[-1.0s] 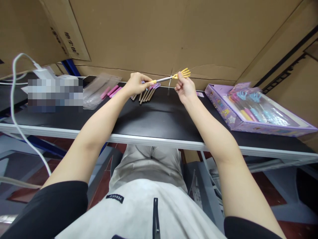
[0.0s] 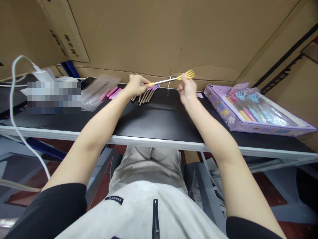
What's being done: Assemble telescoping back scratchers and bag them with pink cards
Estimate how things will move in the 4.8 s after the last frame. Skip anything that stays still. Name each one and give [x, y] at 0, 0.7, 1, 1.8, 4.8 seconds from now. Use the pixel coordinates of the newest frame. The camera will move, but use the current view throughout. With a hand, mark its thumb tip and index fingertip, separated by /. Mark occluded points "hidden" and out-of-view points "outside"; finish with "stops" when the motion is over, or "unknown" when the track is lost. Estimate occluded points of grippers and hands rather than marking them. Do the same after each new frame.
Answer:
yellow telescoping back scratcher: [166, 80] [168, 89] [166, 85] [163, 98] [169, 98]
right hand: [188, 62]/[186, 78] [173, 65]/[180, 79] [166, 74]/[173, 81] [157, 103]/[161, 102] [171, 95]/[171, 94]

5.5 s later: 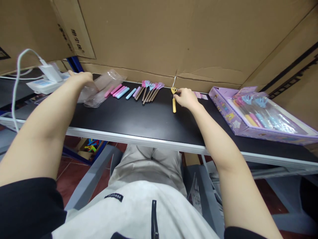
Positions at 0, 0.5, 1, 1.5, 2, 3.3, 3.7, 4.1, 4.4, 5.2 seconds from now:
long clear plastic bag: [101, 81] [97, 75] [120, 40] [133, 67] [138, 80] [140, 82] [139, 84] [135, 88] [134, 89] [136, 91]
left hand: [114, 92]/[89, 81] [95, 70]/[92, 72] [126, 59]/[123, 56] [144, 70]/[139, 76] [120, 60]/[124, 68] [122, 64]/[122, 71] [157, 100]/[152, 71] [151, 97]/[154, 83] [147, 94]/[152, 86] [147, 95]/[151, 94]
right hand: [176, 96]/[175, 95] [176, 96]/[175, 95] [165, 89]/[165, 90] [160, 95]/[163, 91] [168, 96]/[168, 92] [170, 92]/[171, 90] [169, 93]/[169, 91] [165, 94]/[165, 93] [163, 95]/[164, 94] [162, 97]/[157, 95]

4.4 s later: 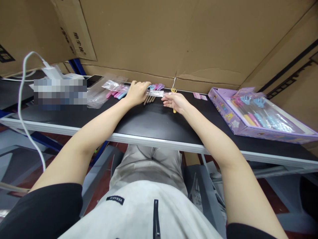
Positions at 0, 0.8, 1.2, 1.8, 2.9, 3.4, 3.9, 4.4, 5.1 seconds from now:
yellow telescoping back scratcher: [174, 101] [174, 101] [174, 101] [174, 101] [178, 101] [183, 91] [177, 96] [174, 97] [170, 99]
left hand: [148, 95]/[153, 87] [148, 96]/[152, 95] [143, 95]/[148, 89] [148, 99]/[150, 89] [139, 95]/[141, 94] [138, 95]/[140, 94] [138, 94]/[141, 93] [139, 93]/[140, 92] [141, 95]/[143, 94]
right hand: [164, 96]/[164, 95] [162, 97]/[157, 96] [164, 95]/[160, 92] [163, 94]/[159, 91] [179, 105]/[180, 103] [183, 95]/[186, 96] [177, 99]/[184, 99] [176, 100]/[182, 100] [173, 103]/[180, 102]

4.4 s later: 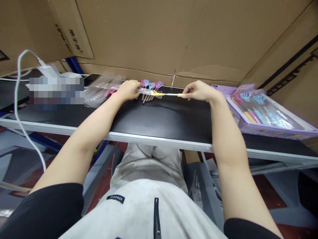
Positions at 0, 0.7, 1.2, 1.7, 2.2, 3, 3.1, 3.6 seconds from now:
yellow telescoping back scratcher: [174, 95] [170, 97] [163, 97] [153, 95] [149, 94] [142, 92] stops
long clear plastic bag: [135, 89] [137, 91] [138, 93] stops
left hand: [138, 92]/[139, 91] [140, 93]/[142, 92] [142, 95]/[145, 94] [145, 97]/[147, 96] [140, 93]/[142, 94] [144, 95]/[147, 96] stops
right hand: [176, 98]/[181, 98] [173, 101]/[179, 100] [163, 101]/[169, 99] [160, 101]/[164, 98] [167, 104]/[173, 101] [157, 100]/[161, 100] [157, 102]/[161, 100] [157, 102]/[163, 102]

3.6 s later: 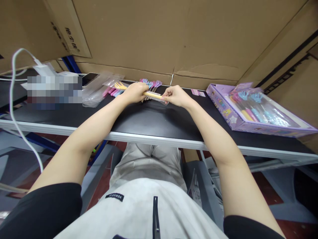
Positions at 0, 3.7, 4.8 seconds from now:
yellow telescoping back scratcher: [139, 91] [175, 99] [169, 99]
long clear plastic bag: [138, 91] [176, 98] [170, 100]
right hand: [156, 101]/[162, 101] [173, 106]/[178, 96] [174, 105]/[172, 101]

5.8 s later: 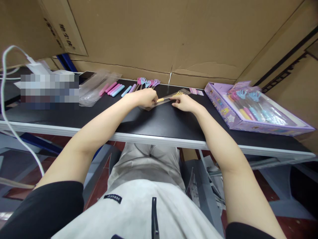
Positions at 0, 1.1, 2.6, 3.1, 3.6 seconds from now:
right hand: [173, 105]/[169, 100] [178, 103]/[173, 100] [194, 92]/[191, 89] unknown

